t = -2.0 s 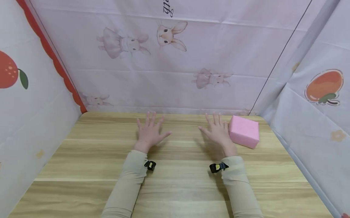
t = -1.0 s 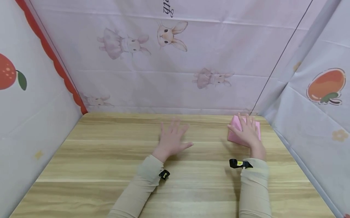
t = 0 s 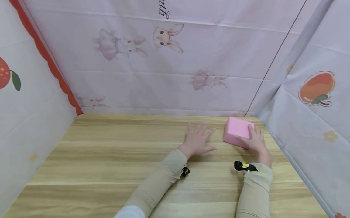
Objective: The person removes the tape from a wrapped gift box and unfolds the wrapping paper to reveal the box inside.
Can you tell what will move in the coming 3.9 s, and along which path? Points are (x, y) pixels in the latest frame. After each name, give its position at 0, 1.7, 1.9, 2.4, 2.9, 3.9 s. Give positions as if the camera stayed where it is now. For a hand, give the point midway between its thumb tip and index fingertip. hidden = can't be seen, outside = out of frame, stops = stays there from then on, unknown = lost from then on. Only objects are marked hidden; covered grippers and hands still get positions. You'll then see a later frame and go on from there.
gift box wrapped in pink paper: (238, 132) (236, 131) (233, 131) (226, 130) (216, 129) (195, 130)
left hand: (213, 138) (226, 136) (223, 135) (216, 134) (207, 134) (187, 135)
right hand: (241, 130) (239, 129) (237, 129) (229, 128) unknown

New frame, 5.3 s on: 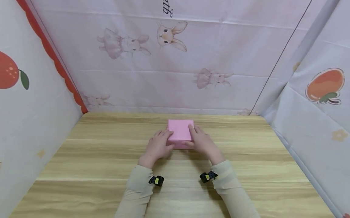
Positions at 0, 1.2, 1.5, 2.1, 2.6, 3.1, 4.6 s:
left hand: (171, 137) (167, 128) (167, 127) (167, 125) (166, 123) (166, 121) (168, 129)
right hand: (183, 133) (189, 129) (189, 127) (189, 124) (191, 124) (194, 124) (191, 129)

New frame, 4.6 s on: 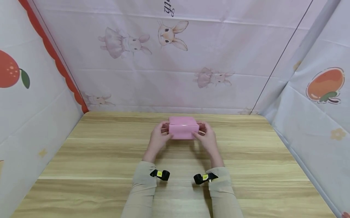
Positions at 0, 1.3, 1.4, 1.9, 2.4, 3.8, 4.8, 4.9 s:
right hand: (192, 128) (190, 136) (190, 135) (194, 127) (192, 130) (191, 127) (198, 128) (198, 128)

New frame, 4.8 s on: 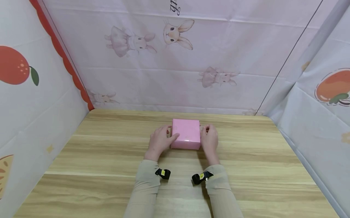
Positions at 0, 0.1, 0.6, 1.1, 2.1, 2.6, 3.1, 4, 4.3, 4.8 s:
right hand: (202, 128) (202, 128) (204, 130) (207, 131) (213, 129) (207, 127) (199, 126) (196, 127) (191, 129) (192, 131)

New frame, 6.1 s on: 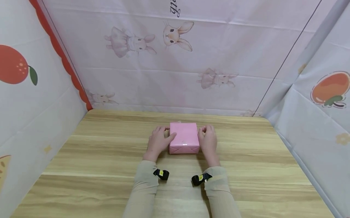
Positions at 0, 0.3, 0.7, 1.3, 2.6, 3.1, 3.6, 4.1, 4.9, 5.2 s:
right hand: (199, 130) (200, 131) (201, 132) (205, 131) (193, 131) (191, 130) (190, 132) (191, 131) (197, 131) (198, 131)

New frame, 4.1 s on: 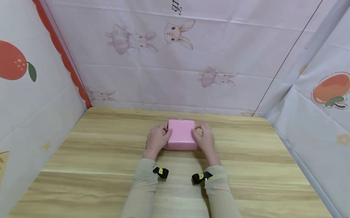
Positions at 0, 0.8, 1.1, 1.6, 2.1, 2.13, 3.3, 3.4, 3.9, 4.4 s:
left hand: (167, 130) (167, 130) (167, 130) (167, 130) (168, 130) (168, 129) (168, 125) stops
right hand: (191, 130) (197, 129) (198, 130) (202, 130) (204, 130) (204, 129) (198, 126) (195, 125) (190, 122) (189, 124)

